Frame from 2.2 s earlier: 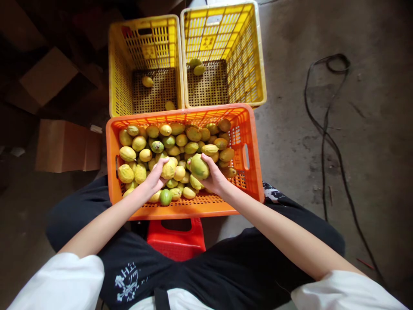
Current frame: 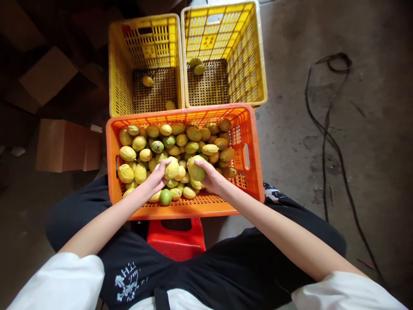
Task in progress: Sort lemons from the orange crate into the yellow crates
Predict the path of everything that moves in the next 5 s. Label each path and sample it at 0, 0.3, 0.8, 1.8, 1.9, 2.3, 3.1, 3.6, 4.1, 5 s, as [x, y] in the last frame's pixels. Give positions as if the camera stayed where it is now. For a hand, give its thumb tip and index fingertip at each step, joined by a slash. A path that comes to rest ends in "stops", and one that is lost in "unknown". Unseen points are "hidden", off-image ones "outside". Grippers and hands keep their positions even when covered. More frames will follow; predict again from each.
left hand: [173, 157]/[173, 159] [172, 156]/[176, 155] [180, 163]/[174, 162] [177, 162]/[172, 162] [175, 161]/[171, 161] [170, 159]/[174, 159] [175, 158]/[174, 161] [171, 156]/[177, 158] [175, 156]/[173, 160] [170, 159]/[175, 158]
right hand: [190, 159]/[195, 160] [191, 159]/[193, 161] [189, 160]/[194, 160] [191, 160]/[192, 161] [192, 159]/[193, 161] [195, 156]/[194, 160] [193, 156]/[194, 161] [196, 152]/[192, 161] [191, 156]/[195, 161] [195, 158]/[192, 159]

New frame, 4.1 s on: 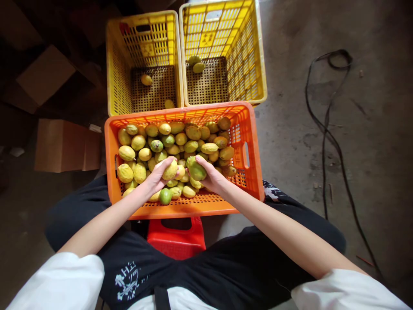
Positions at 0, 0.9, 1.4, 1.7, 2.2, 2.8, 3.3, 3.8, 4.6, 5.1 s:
left hand: [174, 155]/[173, 159] [169, 158]/[175, 157] [177, 163]/[171, 163] [176, 160]/[172, 161] [171, 161]/[175, 159] [170, 165]/[179, 162] [172, 156]/[174, 162] [176, 163]/[173, 161] [173, 160]/[170, 160] [166, 158]/[171, 158]

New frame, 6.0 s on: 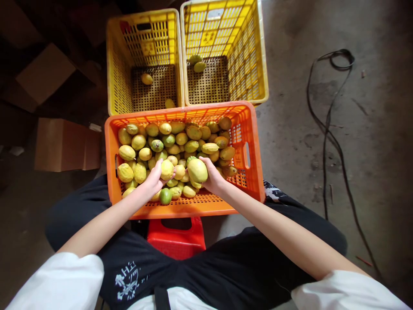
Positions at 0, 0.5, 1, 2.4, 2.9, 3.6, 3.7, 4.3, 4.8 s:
left hand: [163, 159]/[168, 161] [177, 163]/[173, 162] [173, 161]/[168, 162] [177, 162]/[175, 163] [179, 164]/[174, 164] [174, 160]/[177, 158] [172, 162]/[177, 159] [175, 164]/[172, 163] [171, 160]/[174, 161]

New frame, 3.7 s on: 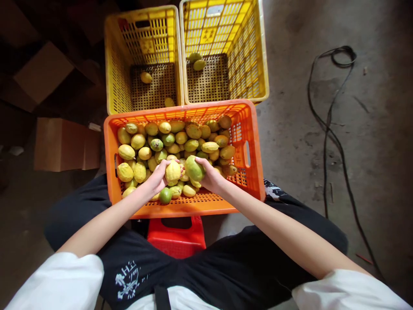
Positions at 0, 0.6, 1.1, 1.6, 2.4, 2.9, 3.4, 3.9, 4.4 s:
left hand: [172, 161]/[177, 158] [175, 163]/[171, 163] [170, 159]/[174, 161] [174, 162]/[171, 162] [168, 159]/[174, 161] [179, 165]/[173, 165] [175, 160]/[179, 158] [178, 161]/[170, 160] [168, 157]/[173, 153]
right hand: [191, 157]/[187, 160] [197, 158]/[188, 156] [192, 154]/[193, 159] [196, 155]/[192, 158] [192, 156]/[193, 160] [193, 156]/[191, 161] [196, 153]/[190, 153] [196, 149]/[194, 158] [200, 153]/[195, 157]

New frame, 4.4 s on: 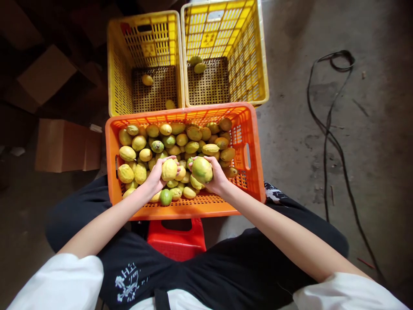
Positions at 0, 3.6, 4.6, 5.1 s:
large green-yellow lemon: [202, 170] [196, 180] stops
left hand: [169, 158]/[174, 155] [137, 170]/[136, 168] [162, 201]/[172, 184] [161, 210]/[173, 196]
right hand: [200, 155]/[195, 159] [217, 180]/[214, 178] [202, 184]/[202, 177] [191, 190]/[190, 180]

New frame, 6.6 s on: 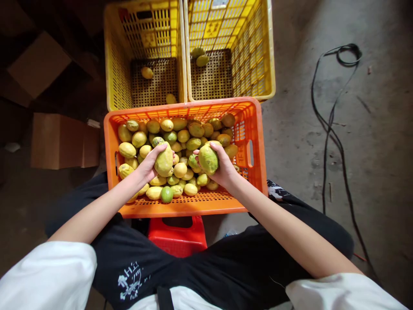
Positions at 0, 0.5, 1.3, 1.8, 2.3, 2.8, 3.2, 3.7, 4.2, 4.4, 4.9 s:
large green-yellow lemon: [208, 158] [206, 161] [205, 161] [205, 163] [206, 162] [203, 162] [202, 162] stops
left hand: [170, 141]/[172, 146] [172, 141]/[177, 152] [162, 144]/[167, 147] [165, 143]/[168, 147] [164, 144]/[167, 144] [170, 147]/[168, 150] [170, 146]/[170, 147] [164, 148]/[176, 145] [171, 149]/[171, 146] [170, 148]/[172, 145] [172, 152]/[171, 148]
right hand: [206, 136]/[201, 150] [201, 148]/[203, 150] [200, 146]/[198, 150] [203, 146]/[199, 150] [199, 146]/[201, 150] [196, 147]/[198, 150] [196, 148]/[197, 153] [193, 152]/[196, 153] stops

